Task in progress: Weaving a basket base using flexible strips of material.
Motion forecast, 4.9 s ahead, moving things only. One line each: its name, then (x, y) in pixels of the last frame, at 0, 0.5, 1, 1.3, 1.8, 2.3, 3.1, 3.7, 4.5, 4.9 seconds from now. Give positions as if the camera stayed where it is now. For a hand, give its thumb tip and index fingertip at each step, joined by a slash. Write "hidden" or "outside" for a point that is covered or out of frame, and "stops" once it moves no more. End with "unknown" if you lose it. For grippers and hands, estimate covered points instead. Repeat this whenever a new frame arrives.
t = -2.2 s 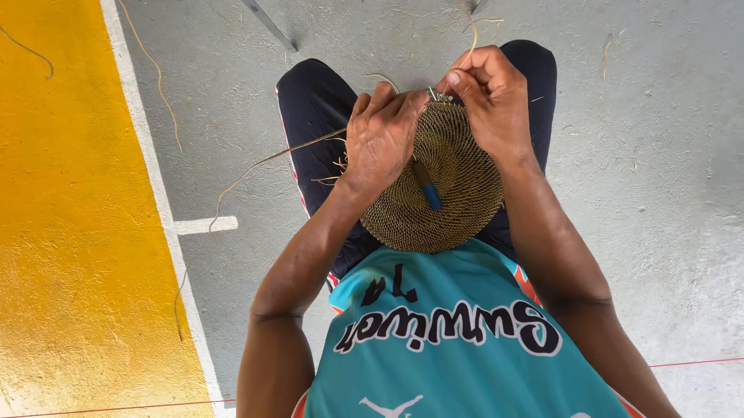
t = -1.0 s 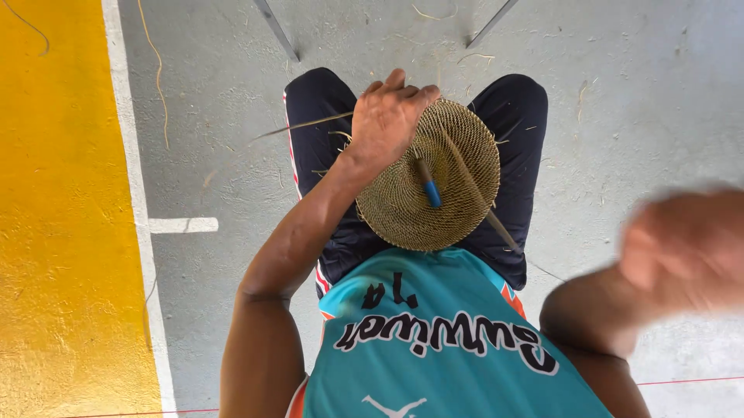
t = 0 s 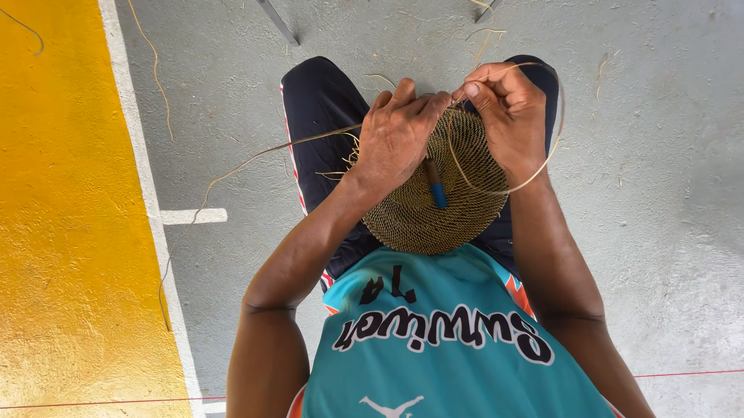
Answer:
pale weaving strip: (542, 167) (509, 144) (515, 137) (509, 134) (541, 134) (462, 135) (441, 92) (551, 84) (515, 157) (483, 238)
left hand: (428, 117)/(440, 95) (433, 113)/(437, 95) (427, 113)/(439, 91) (428, 113)/(441, 88) (434, 112)/(441, 91) (444, 112)/(437, 103) (444, 116)/(435, 104) (443, 112)/(431, 110) (435, 103)/(428, 100) (440, 103)/(429, 99)
right hand: (468, 85)/(469, 81) (453, 95)/(458, 101) (453, 97)/(458, 100) (452, 99)/(458, 103) (456, 96)/(456, 100) (462, 130)/(457, 115) (426, 153)/(431, 146) (444, 154)/(447, 155) (441, 218)/(442, 219) (559, 310)/(565, 292)

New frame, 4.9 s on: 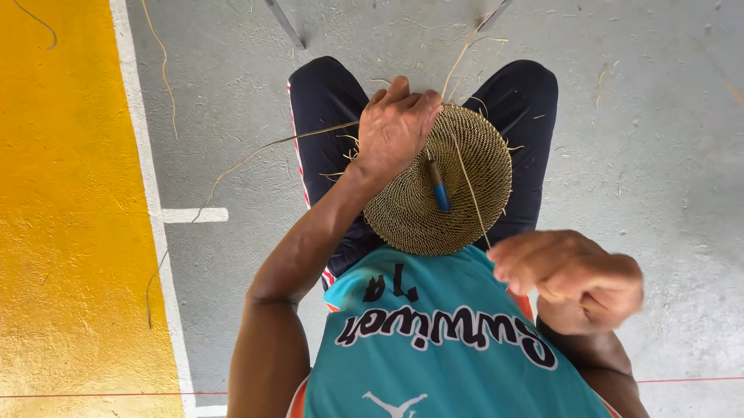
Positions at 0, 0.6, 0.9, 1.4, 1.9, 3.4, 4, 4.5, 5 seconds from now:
pale weaving strip: (481, 226) (550, 231) (463, 64) (460, 24) (454, 53) (497, 205) (583, 153) (568, 148) (587, 128)
long dark weaving strip: (234, 168) (238, 166) (238, 166) (233, 163) (232, 163) (218, 143) (234, 151) stops
left hand: (442, 107)/(431, 104) (445, 116)/(436, 106) (448, 109)/(434, 108) (446, 102)/(430, 99) (428, 103)/(431, 95) (428, 95)/(426, 92) (440, 102)/(442, 80) stops
right hand: (555, 294)/(560, 278) (717, 344)/(695, 316) (714, 92)/(683, 58) (656, 102)/(623, 93) (445, 115)/(448, 107) (471, 73)/(463, 53) (474, 69)/(475, 69) (457, 86)/(461, 87) (455, 87)/(461, 91)

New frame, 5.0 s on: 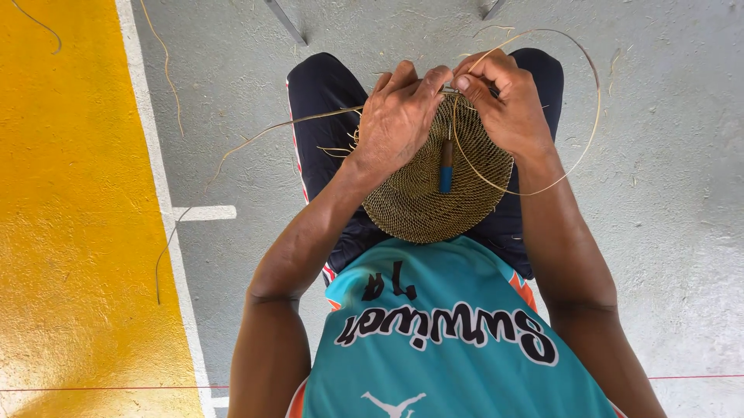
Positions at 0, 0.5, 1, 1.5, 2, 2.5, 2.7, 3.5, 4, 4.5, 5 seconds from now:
round woven basket base: (436, 167) (436, 167) (435, 167) (435, 167) (436, 167) (437, 166) (438, 166) (437, 166) (437, 166) (431, 153) (441, 148)
blue-handled awl: (446, 167) (446, 167) (446, 167) (446, 167) (446, 167) (446, 167) (446, 167) (446, 167) (446, 167) (446, 167) (425, 134)
pale weaving strip: (596, 121) (579, 128) (596, 95) (544, 155) (577, 139) (596, 103) (610, 131) (594, 145) (597, 138) (546, 214) (407, 228)
long dark weaving strip: (230, 152) (229, 154) (228, 157) (225, 155) (225, 157) (225, 156) (225, 158) (225, 158) (225, 158) (220, 177) (254, 187)
left hand: (440, 97)/(446, 69) (437, 93)/(441, 68) (436, 93)/(440, 71) (436, 93)/(438, 77) (439, 94)/(438, 77) (440, 95)/(438, 78) (438, 93)/(437, 78) (439, 92)/(435, 79) (439, 92)/(433, 83) (400, 81)/(396, 67) (404, 87)/(392, 74)
right hand: (456, 79)/(462, 83) (454, 80)/(450, 80) (456, 73)/(457, 79) (453, 73)/(456, 68) (455, 72)/(456, 72) (453, 78)/(455, 82) (453, 85)/(454, 86) (454, 77)/(450, 78) (453, 77)/(450, 80) (466, 151)/(478, 131) (417, 123)/(429, 101)

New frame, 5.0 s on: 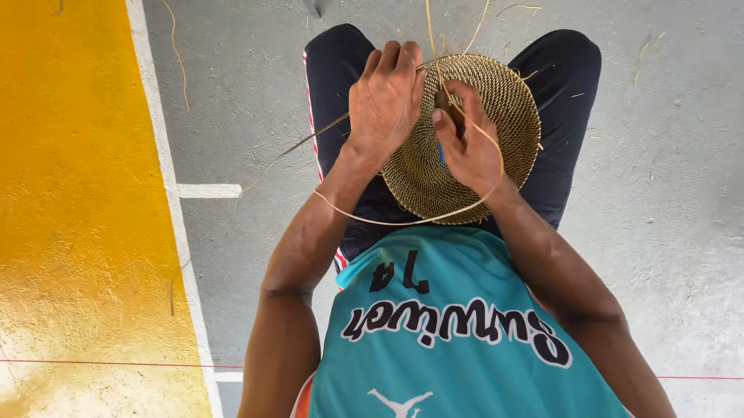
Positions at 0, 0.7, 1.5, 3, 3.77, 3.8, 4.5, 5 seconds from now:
blue-handled awl: (442, 125) (428, 125) (429, 138) (436, 142) (433, 145) (434, 142) (435, 139) (430, 148)
pale weaving strip: (418, 222) (423, 184) (414, 71) (428, 118) (421, 105) (421, 121) (418, 133) (419, 139)
long dark weaving strip: (262, 174) (257, 173) (258, 183) (255, 178) (263, 182) (263, 181) (297, 165) (270, 194)
left hand: (422, 73)/(410, 57) (419, 73)/(407, 66) (417, 75)/(405, 65) (416, 86)/(405, 75) (412, 88)/(396, 81) (412, 89)/(396, 82) (407, 97)/(399, 81) (405, 95)/(395, 86)
right hand: (434, 112)/(448, 88) (442, 107)/(435, 76) (418, 118)/(426, 78) (418, 117)/(429, 87) (417, 119)/(420, 87) (418, 118)/(420, 88) (426, 111)/(419, 87) (410, 125)/(415, 90)

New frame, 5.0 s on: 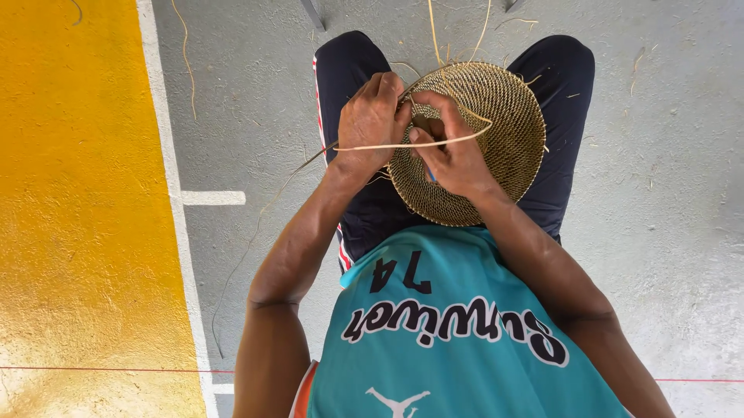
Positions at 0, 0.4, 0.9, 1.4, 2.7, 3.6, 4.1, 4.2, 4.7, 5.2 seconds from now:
round woven basket base: (465, 144) (466, 141) (465, 139) (467, 139) (466, 143) (468, 146) (468, 151) (469, 153) (458, 155) (454, 160)
blue-handled awl: (427, 153) (426, 156) (428, 156) (429, 157) (429, 159) (431, 161) (426, 163) (430, 167) (441, 173) (441, 173)
pale weaving strip: (418, 145) (419, 161) (417, 166) (417, 156) (417, 158) (420, 161) (420, 179) (420, 177) (424, 193) (479, 192)
long dark weaving strip: (273, 200) (275, 215) (273, 213) (273, 213) (278, 209) (283, 198) (285, 195) (289, 189) (264, 166) (253, 153)
left hand: (405, 103)/(394, 94) (400, 105)/(392, 93) (399, 105)/(397, 84) (397, 114)/(402, 78) (396, 115)/(409, 75) (399, 115)/(417, 75) (399, 120)/(419, 78) (400, 120)/(420, 79) (407, 103)/(430, 72) (463, 93)/(452, 77)
right hand: (409, 132)/(414, 98) (408, 138)/(409, 103) (408, 140)/(408, 103) (409, 144)/(406, 104) (408, 151)/(406, 109) (410, 141)/(408, 112) (407, 150)/(408, 115) (408, 151)/(406, 117) (521, 124)/(524, 109) (489, 97)/(501, 86)

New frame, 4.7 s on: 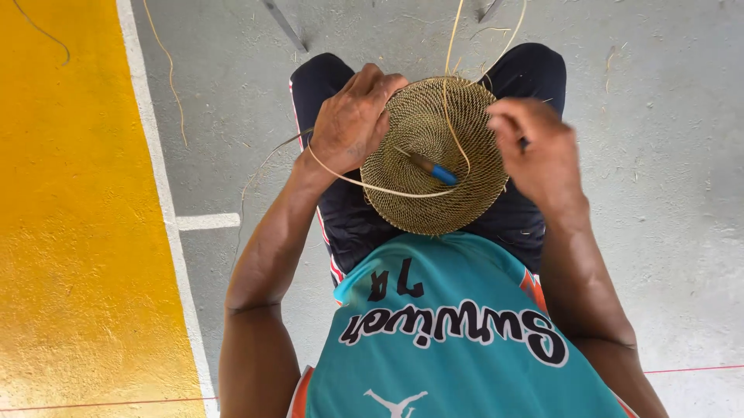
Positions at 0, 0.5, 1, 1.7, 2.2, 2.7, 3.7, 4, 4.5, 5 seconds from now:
pale weaving strip: (407, 195) (459, 189) (456, 179) (457, 184) (457, 176) (424, 156) (540, 151) (557, 125) (478, 153) (608, 85)
long dark weaving strip: (250, 180) (237, 167) (232, 168) (232, 175) (233, 165) (232, 171) (217, 160) (221, 158) stops
left hand: (383, 111)/(401, 80) (434, 98)/(422, 84) (435, 94)/(408, 83) (439, 97)/(417, 93) (435, 85)/(429, 83) (431, 90)/(428, 89) (423, 87)/(416, 77) (429, 81)/(413, 44) (425, 77)/(422, 69) (427, 83)/(421, 74)
right hand: (491, 122)/(492, 108) (459, 100)/(468, 89) (459, 92)/(468, 90) (456, 92)/(469, 89) (445, 132)/(446, 124) (446, 124)/(444, 121) (473, 26)/(473, 16) (497, 3)/outside (436, 54)/(437, 52) (447, 55)/(452, 57)

